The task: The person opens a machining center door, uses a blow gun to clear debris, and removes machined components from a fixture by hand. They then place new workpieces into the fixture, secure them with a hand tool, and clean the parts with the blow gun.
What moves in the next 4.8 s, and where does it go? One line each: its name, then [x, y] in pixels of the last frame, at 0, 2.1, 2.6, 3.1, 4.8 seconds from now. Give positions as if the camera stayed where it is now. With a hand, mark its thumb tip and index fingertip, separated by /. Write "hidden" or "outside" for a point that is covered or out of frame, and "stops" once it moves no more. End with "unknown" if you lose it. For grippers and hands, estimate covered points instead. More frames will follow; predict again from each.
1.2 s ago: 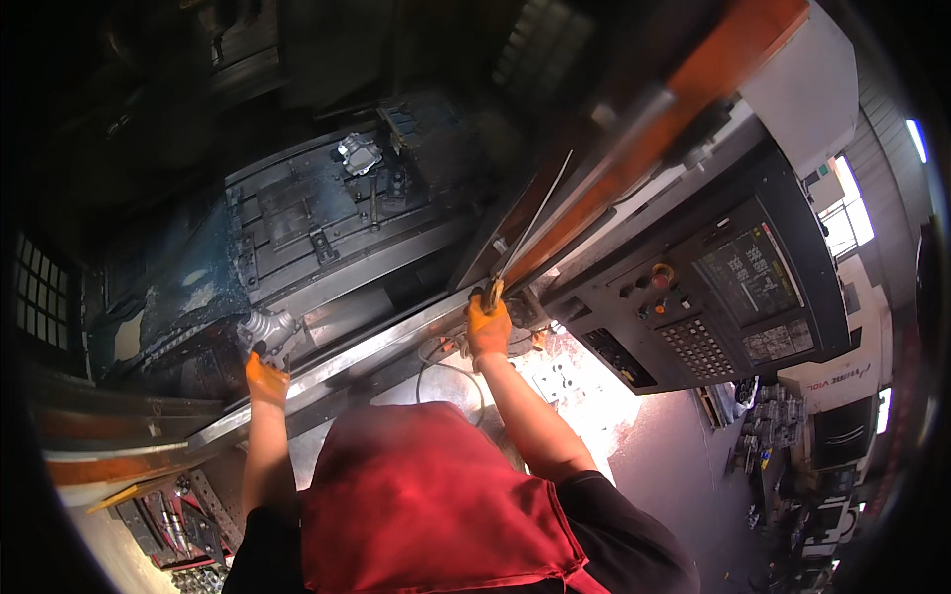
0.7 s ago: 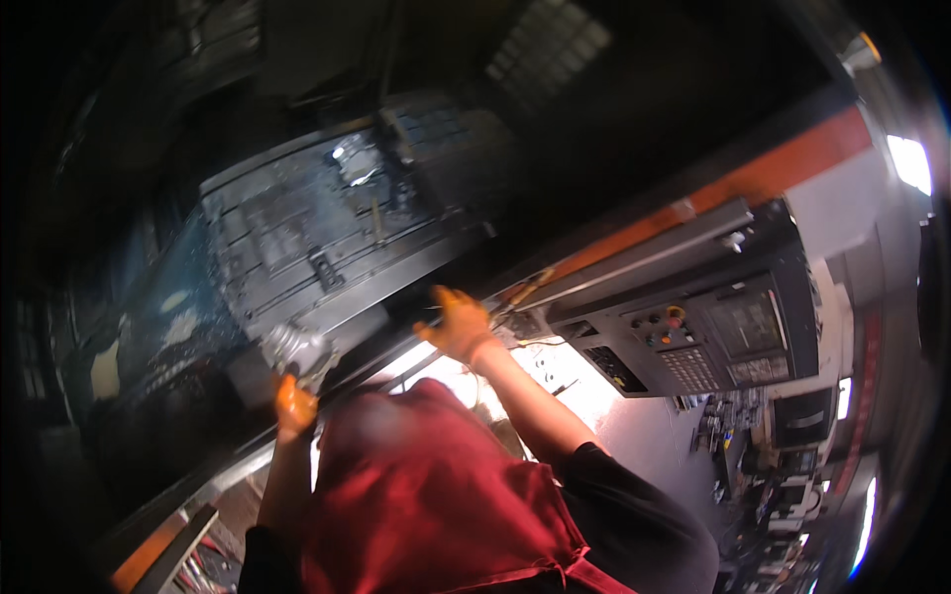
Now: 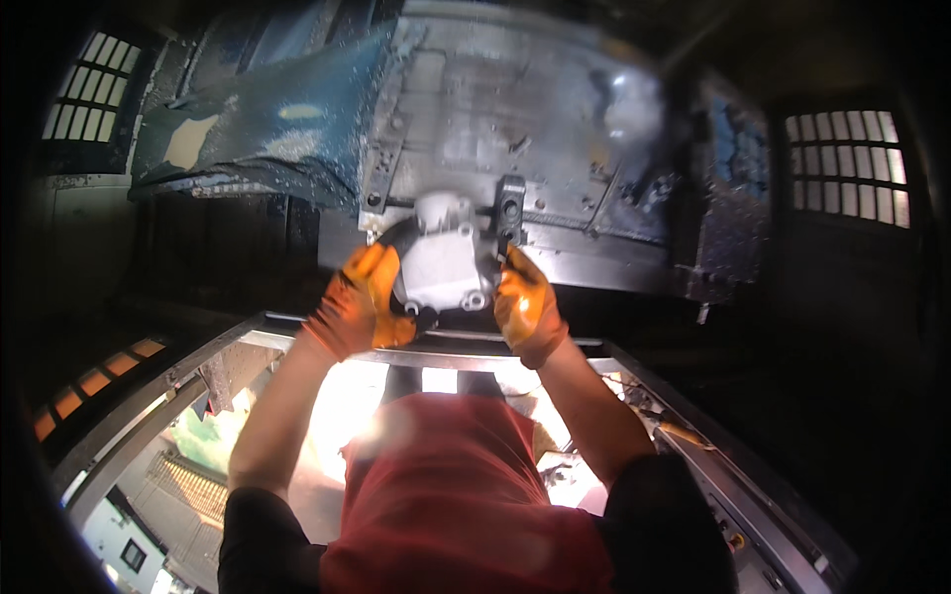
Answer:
silver cast metal housing: [443, 260] hidden hidden [457, 146] [493, 109]
silver cast metal housing: [632, 107] [632, 107] [632, 107] [632, 107] [618, 150]
left hand: [417, 308]/[409, 229] [449, 153]/[462, 111] [439, 157]/[458, 111] [392, 87]/[399, 65] [488, 155]/[484, 128]
right hand: [516, 255]/[500, 245] [515, 158]/[513, 134] [517, 161]/[516, 148] unknown

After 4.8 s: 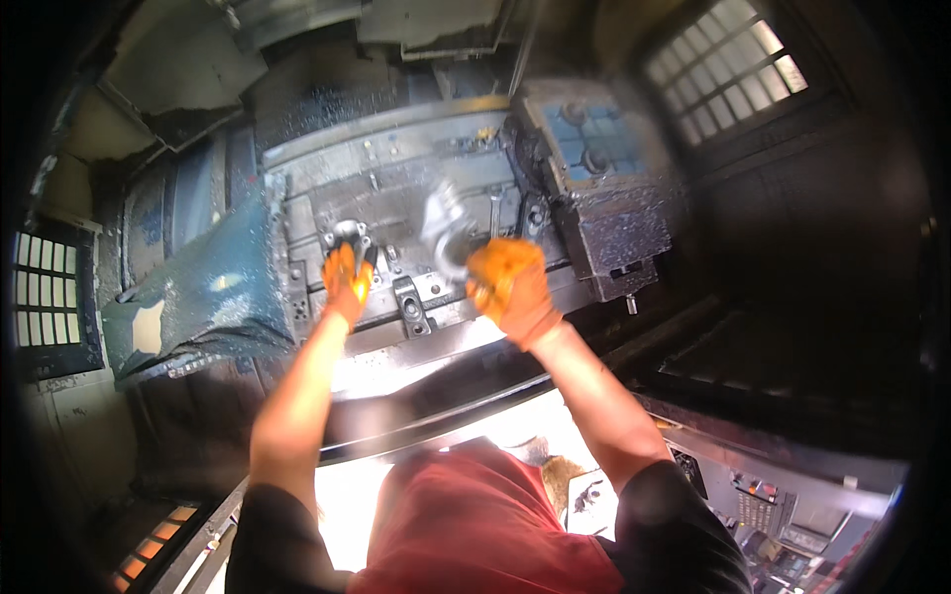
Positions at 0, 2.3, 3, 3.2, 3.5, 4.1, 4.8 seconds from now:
brass blow gun with long nozzle: hidden [423, 494] [400, 480] [397, 482] [381, 466] [379, 478] [389, 493]
silver cast metal housing: [349, 244] [353, 271] stops
silver cast metal housing: [453, 232] [215, 368] [208, 391] [223, 386] [241, 384] stops
left hand: [373, 272]/[363, 249] [215, 383]/[221, 363] [214, 393]/[221, 379] [221, 391]/[226, 379] [229, 392]/[234, 383] [235, 386]/[242, 385] [234, 394]/[242, 386]
right hand: [472, 281]/[474, 270] [449, 522]/[450, 510] [432, 508]/[437, 490] [421, 511]/[427, 489] [402, 499]/[409, 477] [409, 509]/[406, 491] [425, 521]/[417, 504]

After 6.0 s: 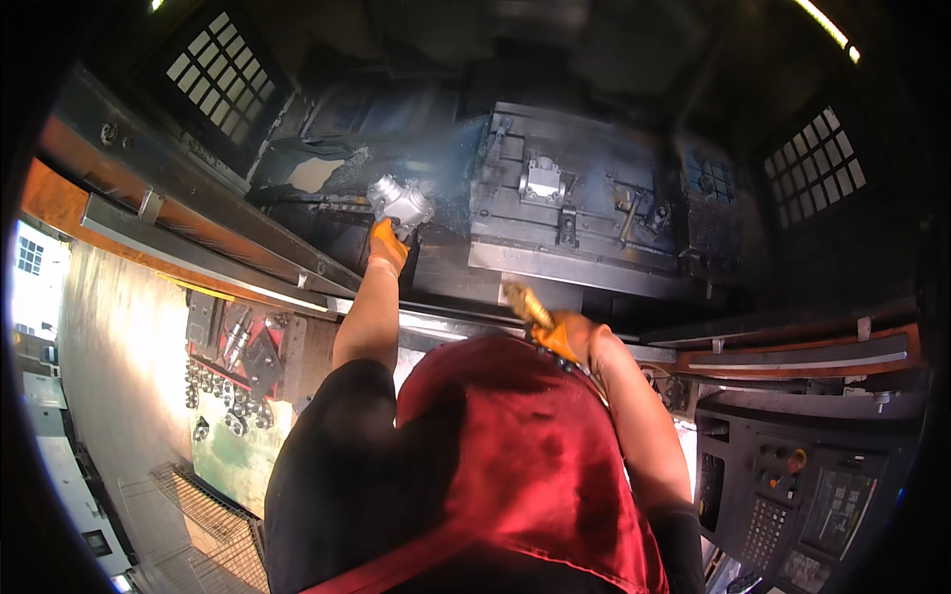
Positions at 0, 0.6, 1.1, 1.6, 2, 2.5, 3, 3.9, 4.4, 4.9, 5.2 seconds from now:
brass blow gun with long nozzle: [526, 304] [528, 285] [530, 286] [559, 302] [579, 327] [582, 317] [588, 351] [602, 331] [602, 318] [604, 309] [612, 318]
silver cast metal housing: [401, 203] [421, 209] [440, 212] [401, 210] [421, 215] [418, 221] [414, 236] [443, 245] [421, 254] [431, 254] [449, 247]
left hand: [387, 213]/[394, 208] [396, 220]/[406, 216] [429, 223]/[430, 219] [398, 213]/[394, 209] [407, 222]/[406, 221] [413, 229]/[405, 224] [398, 250]/[402, 246] [437, 249]/[440, 244] [413, 255]/[420, 248] [418, 257]/[424, 251] [438, 247]/[442, 244]
right hand: [533, 332]/[531, 330] [527, 316]/[528, 315] [541, 308]/[540, 311] [578, 332]/[574, 329] [584, 346]/[577, 344] [600, 336]/[597, 336] [593, 376]/[589, 372] [590, 348]/[588, 358] [588, 333]/[589, 344] [591, 321]/[591, 334] [602, 337]/[605, 337]

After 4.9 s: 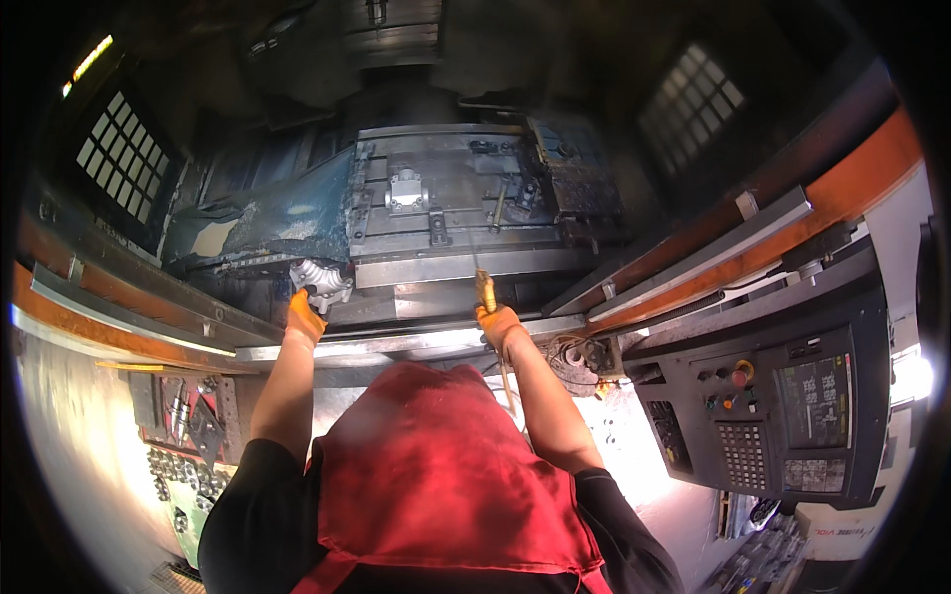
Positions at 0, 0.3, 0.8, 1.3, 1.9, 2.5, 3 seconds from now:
brass blow gun with long nozzle: [486, 291] [493, 296] [618, 307] [604, 280] hidden hidden hidden
silver cast metal housing: [321, 282] [335, 271] [407, 250] [421, 244] [476, 187] hidden hidden
left hand: [310, 287]/[315, 281] [324, 273]/[329, 270] [387, 252]/[396, 254] [401, 256]/[406, 247] [449, 212]/[449, 178] [452, 197]/[462, 169] [447, 199]/[461, 170]
right hand: [478, 306]/[484, 319] [490, 317]/[497, 317] [597, 307]/[604, 313] [496, 273]/[528, 259] [511, 184]/[502, 183] [483, 180]/[488, 179] [480, 183]/[485, 184]

